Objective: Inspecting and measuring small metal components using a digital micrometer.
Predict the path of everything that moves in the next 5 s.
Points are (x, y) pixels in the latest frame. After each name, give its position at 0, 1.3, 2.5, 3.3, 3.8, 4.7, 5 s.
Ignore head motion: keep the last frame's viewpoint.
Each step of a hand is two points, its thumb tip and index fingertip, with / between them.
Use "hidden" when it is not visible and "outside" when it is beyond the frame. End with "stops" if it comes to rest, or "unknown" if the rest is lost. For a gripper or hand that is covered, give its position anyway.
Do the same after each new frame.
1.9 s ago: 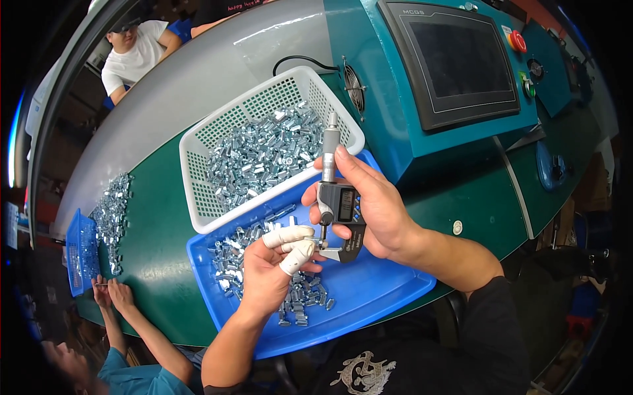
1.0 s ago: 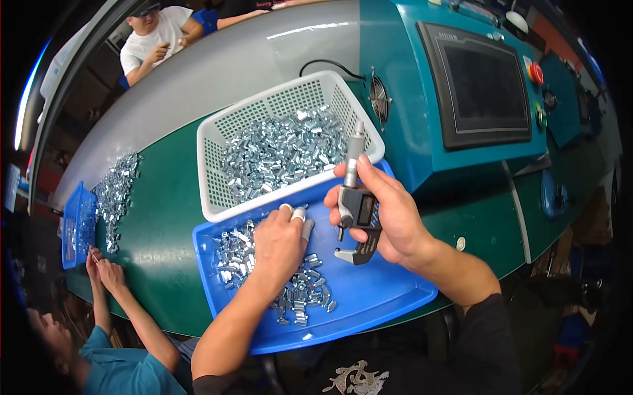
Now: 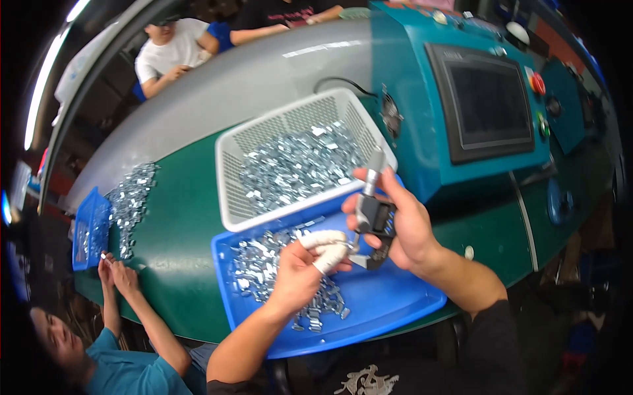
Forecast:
digital micrometer: (373, 213) (370, 217) (372, 220) (542, 266) (428, 270) (371, 209) (364, 208)
left hand: (341, 250)/(346, 239) (340, 261)/(342, 243) (282, 206)/(267, 187) (302, 249)/(300, 240) (315, 244)/(308, 225) (329, 243)/(329, 235) (329, 241)/(325, 228)
right hand: (393, 169)/(356, 174) (387, 171)/(352, 182) (383, 175)/(359, 189) (566, 251)/(562, 219) (423, 259)/(411, 215) (362, 180)/(349, 163) (362, 172)/(347, 167)

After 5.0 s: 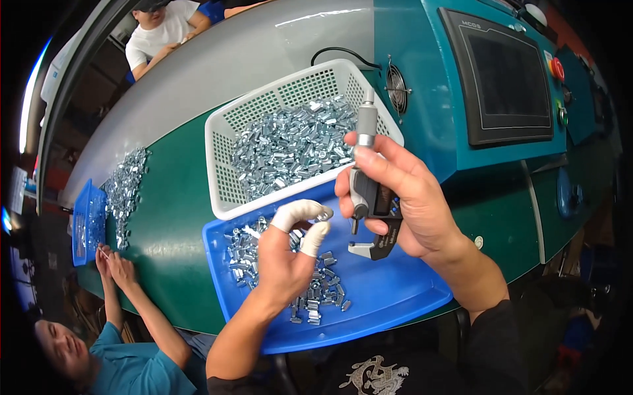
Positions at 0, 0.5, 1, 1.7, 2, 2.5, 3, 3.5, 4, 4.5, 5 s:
digital micrometer: (370, 191) (376, 192) (374, 195) (367, 195) (398, 173) (448, 161) (390, 184) (376, 188) (366, 196) (352, 193) (347, 185)
small silver metal part: (324, 216) (339, 232) (341, 239) (336, 237) (270, 170) hidden hidden hidden hidden hidden hidden
small silver metal part: hidden hidden hidden hidden hidden hidden (331, 218) (341, 230) (340, 239) (325, 237) (315, 233)
left hand: (328, 225)/(324, 211) (334, 244)/(335, 222) (337, 248)/(341, 226) (331, 246)/(333, 227) (274, 175)/(267, 160) (396, 204)/(394, 192) (328, 225)/(333, 208) (335, 238)/(340, 219) (331, 244)/(337, 226) (317, 238)/(321, 223) (310, 228)/(316, 197)
right hand: (368, 149)/(350, 142) (385, 137)/(351, 139) (398, 133)/(349, 143) (386, 132)/(349, 153) (425, 112)/(376, 124) (489, 97)/(431, 93) (417, 116)/(368, 131) (400, 128)/(351, 134) (380, 138)/(351, 150) (357, 140)/(333, 158) (367, 133)/(329, 147)

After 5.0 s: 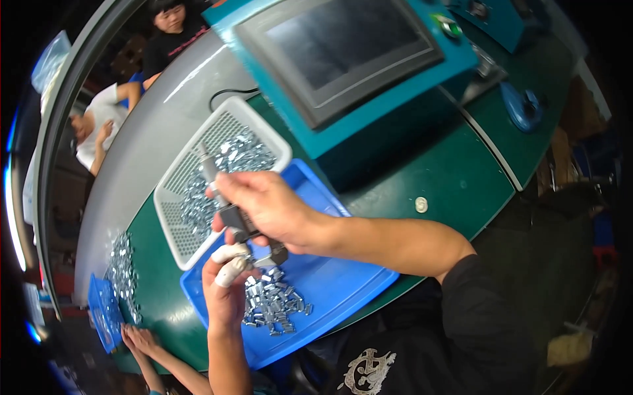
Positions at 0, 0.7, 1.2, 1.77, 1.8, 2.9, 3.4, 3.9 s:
digital micrometer: (235, 217) (250, 206) (262, 201) (264, 204) (264, 204) (253, 217) (252, 214) (250, 207)
small silver metal part: hidden hidden hidden (250, 243) (253, 240) (258, 255) (259, 256) hidden
left hand: (237, 257)/(238, 231) (220, 228)/(212, 217) (279, 271)/(277, 261) (244, 246)/(246, 236) (245, 247)/(248, 236) (254, 264)/(252, 246) (255, 261)/(251, 246) (256, 251)/(248, 242)
right hand: (226, 173)/(215, 193) (232, 154)/(223, 178) (246, 152)/(234, 172) (249, 155)/(237, 167) (248, 155)/(236, 168) (238, 161)/(228, 185) (239, 162)/(229, 186) (239, 149)/(224, 179)

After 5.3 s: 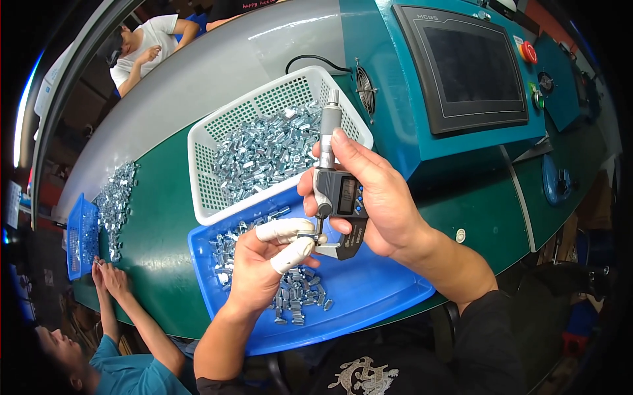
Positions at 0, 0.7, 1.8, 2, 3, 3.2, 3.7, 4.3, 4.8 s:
left hand: (305, 243)/(311, 224) (248, 187)/(228, 163) (290, 237)/(287, 227) (285, 238)/(281, 230) (303, 240)/(307, 221) (302, 240)/(308, 219) (298, 233)/(305, 221) (285, 222)/(285, 210) (293, 226)/(292, 218)
right hand: (347, 129)/(313, 149) (348, 128)/(310, 149) (342, 137)/(309, 157) (337, 137)/(303, 157) (346, 128)/(313, 147) stops

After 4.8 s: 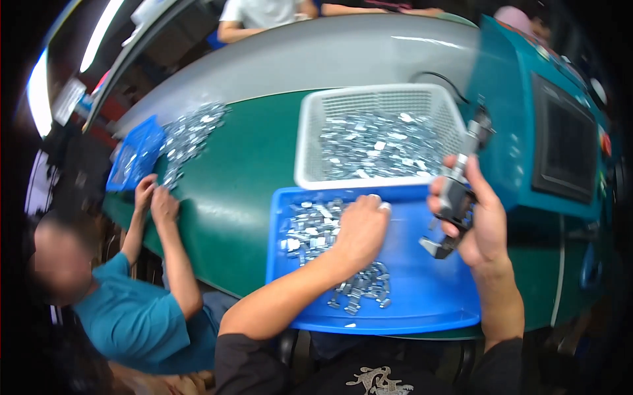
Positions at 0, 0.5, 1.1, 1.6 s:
digital micrometer: (455, 199) (468, 195) (473, 199) (453, 199)
small silver metal part: hidden hidden (442, 222) (418, 227)
left hand: (382, 221)/(383, 214) (422, 226)/(419, 210) (437, 228)/(441, 218) (412, 234)/(419, 217)
right hand: (477, 158)/(448, 160) (484, 155)/(461, 153) (491, 156)/(464, 148) (480, 154)/(450, 159)

